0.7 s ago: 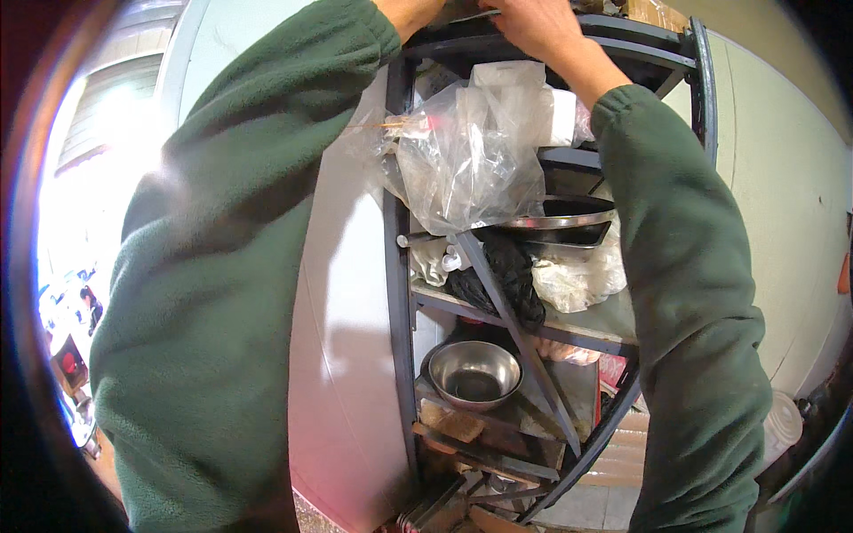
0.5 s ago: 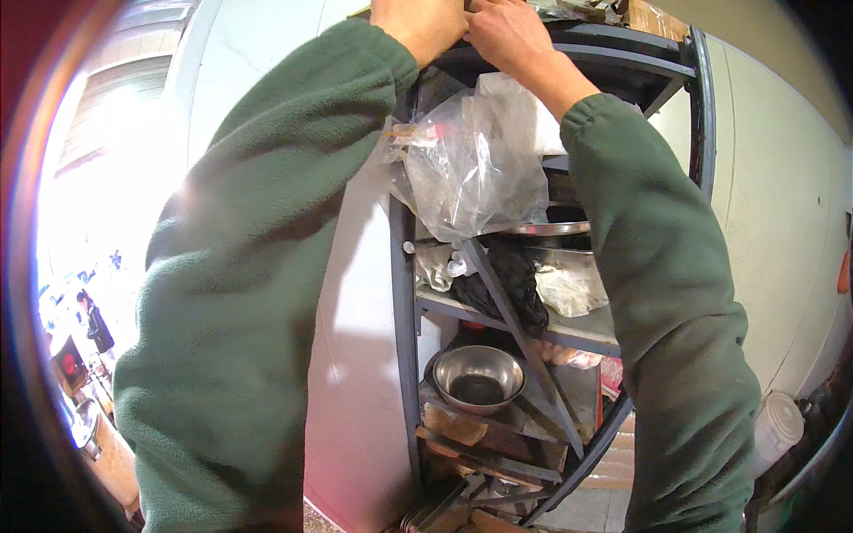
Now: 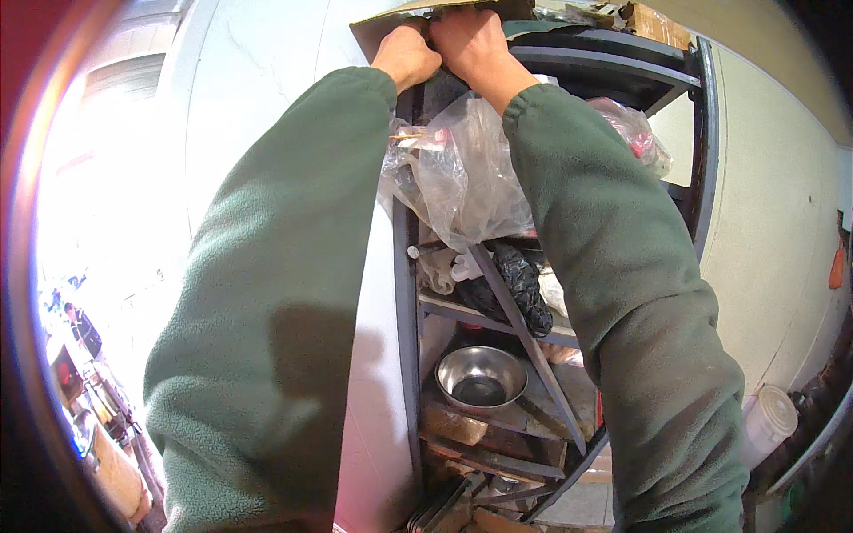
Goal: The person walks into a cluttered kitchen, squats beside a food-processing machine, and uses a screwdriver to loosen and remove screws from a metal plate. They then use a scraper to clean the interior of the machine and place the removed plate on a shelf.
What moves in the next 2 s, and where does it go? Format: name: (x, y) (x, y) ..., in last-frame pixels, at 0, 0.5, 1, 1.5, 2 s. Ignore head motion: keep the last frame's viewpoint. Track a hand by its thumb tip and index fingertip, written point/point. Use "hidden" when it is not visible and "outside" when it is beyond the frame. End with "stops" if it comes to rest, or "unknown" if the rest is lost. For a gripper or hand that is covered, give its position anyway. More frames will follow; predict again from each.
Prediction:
left hand: (431, 52)/(427, 33) (452, 33)/(451, 20) (457, 39)/(459, 37) (458, 47)/(460, 45) (458, 46)/(460, 41)
right hand: (442, 34)/(436, 24) (459, 21)/(462, 16) (458, 27)/(461, 14) stops

